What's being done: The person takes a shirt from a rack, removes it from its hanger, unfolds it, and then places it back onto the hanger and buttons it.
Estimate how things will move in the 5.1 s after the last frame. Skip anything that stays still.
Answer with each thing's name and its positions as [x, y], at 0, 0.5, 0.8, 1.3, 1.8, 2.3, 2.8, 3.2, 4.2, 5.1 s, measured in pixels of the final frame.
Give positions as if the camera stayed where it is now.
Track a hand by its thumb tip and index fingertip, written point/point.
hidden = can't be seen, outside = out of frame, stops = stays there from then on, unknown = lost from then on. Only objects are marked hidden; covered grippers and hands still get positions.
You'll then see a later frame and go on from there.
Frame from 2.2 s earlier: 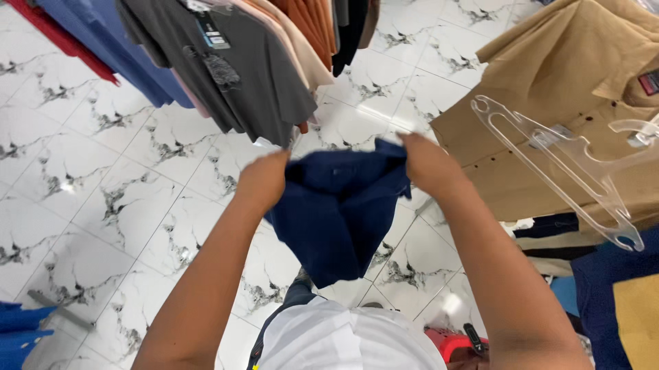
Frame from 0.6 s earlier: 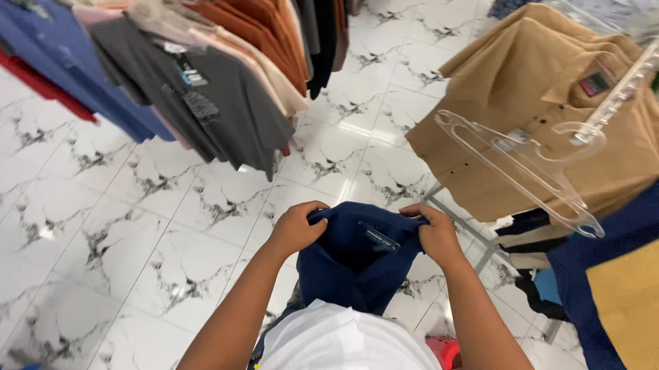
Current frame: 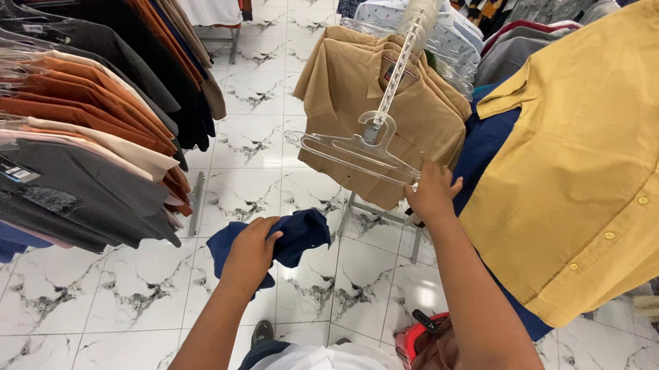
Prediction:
navy blue collared shirt: [283, 242] [253, 244] [265, 222] [276, 197] [318, 223] [329, 223] [320, 236] [305, 241] [377, 276] [356, 261]
clear plastic hanger: [362, 152] [370, 138] [346, 229] [350, 237] [360, 247] [365, 244] [363, 226] [347, 220] [366, 242] [396, 243]
left hand: [279, 228]/[280, 219] [237, 191]/[237, 183] [220, 158]/[224, 148] [307, 202]/[321, 189] [338, 243]/[352, 214] [334, 233]/[341, 203] [319, 208]/[318, 197] [290, 201]/[292, 195] [332, 239]/[334, 241] [312, 211]/[313, 208]
right hand: [406, 186]/[424, 157] [425, 186]/[423, 179] [397, 268]/[393, 276] [379, 288]/[372, 278] [379, 299]/[372, 287] [397, 298]/[389, 289] [404, 270]/[414, 266] [366, 246]/[371, 241] [352, 304]/[353, 302] [429, 279]/[436, 285]

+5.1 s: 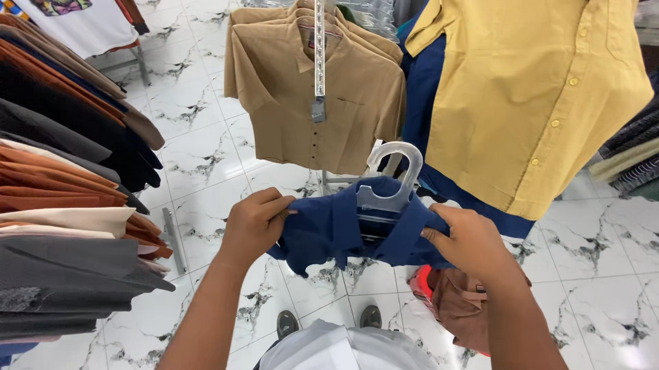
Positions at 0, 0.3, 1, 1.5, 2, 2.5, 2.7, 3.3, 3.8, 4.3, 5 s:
navy blue collared shirt: [350, 234] [337, 238] [336, 226] [314, 220] [340, 222] [337, 203] [326, 191] [327, 178] [325, 174] [324, 184] [339, 195]
clear plastic hanger: [381, 203] [375, 203] [335, 197] [311, 195] [356, 193] [330, 144] [323, 131] [317, 129] stops
left hand: [291, 206]/[291, 203] [254, 215]/[248, 211] [268, 213]/[253, 218] [249, 217]/[245, 213] [177, 226]/[181, 223] [261, 163]/[255, 161] [260, 152]/[251, 156] [233, 201]/[231, 194] [239, 307]/[234, 307] [316, 192]/[314, 189] [308, 193]/[311, 182]
right hand: [422, 224]/[429, 226] [418, 219]/[432, 228] [418, 210]/[427, 210] [395, 204]/[399, 172] [411, 196]/[414, 206] [388, 157]/[388, 156] [374, 142]/[378, 139] [400, 169]/[410, 164] [438, 278]/[433, 277] [321, 218]/[315, 208] [314, 192]/[325, 190]

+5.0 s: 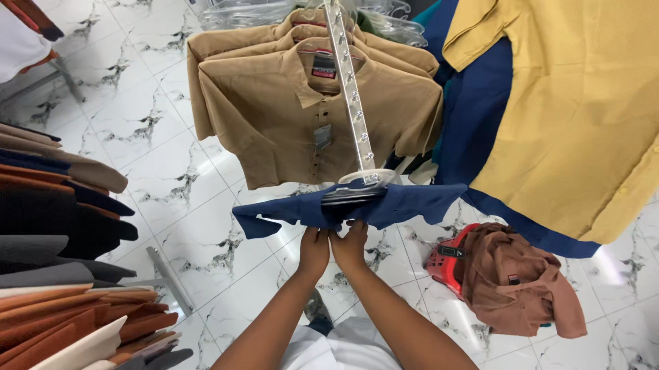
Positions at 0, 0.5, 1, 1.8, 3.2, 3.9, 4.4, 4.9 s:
navy blue collared shirt: [350, 208] [325, 206] [326, 215] [334, 218] [347, 217] stops
left hand: [325, 227]/[325, 212] [331, 228]/[337, 245] [368, 245]/[369, 250] [363, 273]/[360, 270] [349, 280]/[353, 283] [350, 287]/[355, 302] [365, 290]/[366, 292] [349, 282]/[354, 285]
right hand: [333, 227]/[344, 221] [343, 230]/[338, 221] [368, 234]/[356, 231] [369, 254]/[367, 256] [373, 271]/[373, 281] [368, 284]/[364, 293] [365, 286]/[368, 285] [365, 288]/[365, 288]

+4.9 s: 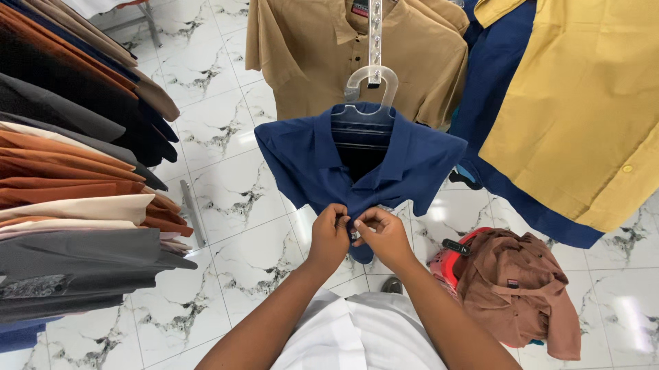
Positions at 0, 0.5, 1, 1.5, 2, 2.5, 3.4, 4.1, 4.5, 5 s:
left hand: [344, 212]/[347, 216] [342, 212]/[346, 216] [334, 210]/[337, 210] [332, 210]/[336, 211] [336, 217]/[340, 216] [345, 179]/[329, 184] [352, 197]/[341, 197] [342, 201]/[342, 200] [344, 199]/[345, 199] [355, 201]/[356, 200]
right hand: [356, 220]/[357, 221] [354, 219]/[355, 219] [353, 216]/[351, 218] [349, 219]/[346, 225] [349, 198]/[358, 199] [368, 203]/[375, 209] [371, 189]/[373, 193] [357, 199]/[357, 199] [371, 198]/[371, 200] [375, 200]/[371, 202]

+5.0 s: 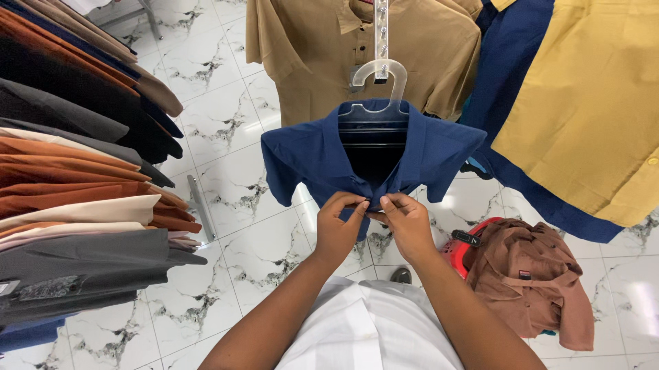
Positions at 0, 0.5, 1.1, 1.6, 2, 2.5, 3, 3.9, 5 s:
right hand: [383, 197]/[380, 200] [387, 199]/[381, 202] [382, 204]/[381, 203] [375, 206]/[376, 201] [373, 205]/[375, 199] [372, 203]/[376, 202] [378, 205]/[378, 207] [377, 200]/[377, 200] [389, 184]/[388, 183]

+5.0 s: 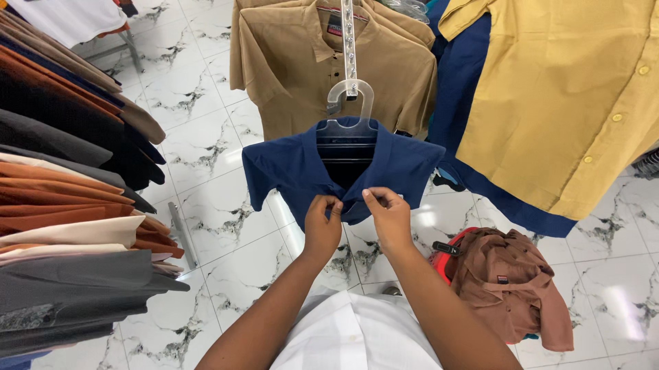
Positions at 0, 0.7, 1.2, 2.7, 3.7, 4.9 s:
navy blue collared shirt: [343, 177] [351, 170] [355, 177] [345, 176] [355, 171] [351, 175]
left hand: [336, 198]/[339, 205] [337, 174]/[336, 179] [352, 194]/[349, 195] [348, 188]/[351, 194] [357, 189]/[358, 181] [342, 181]/[348, 193]

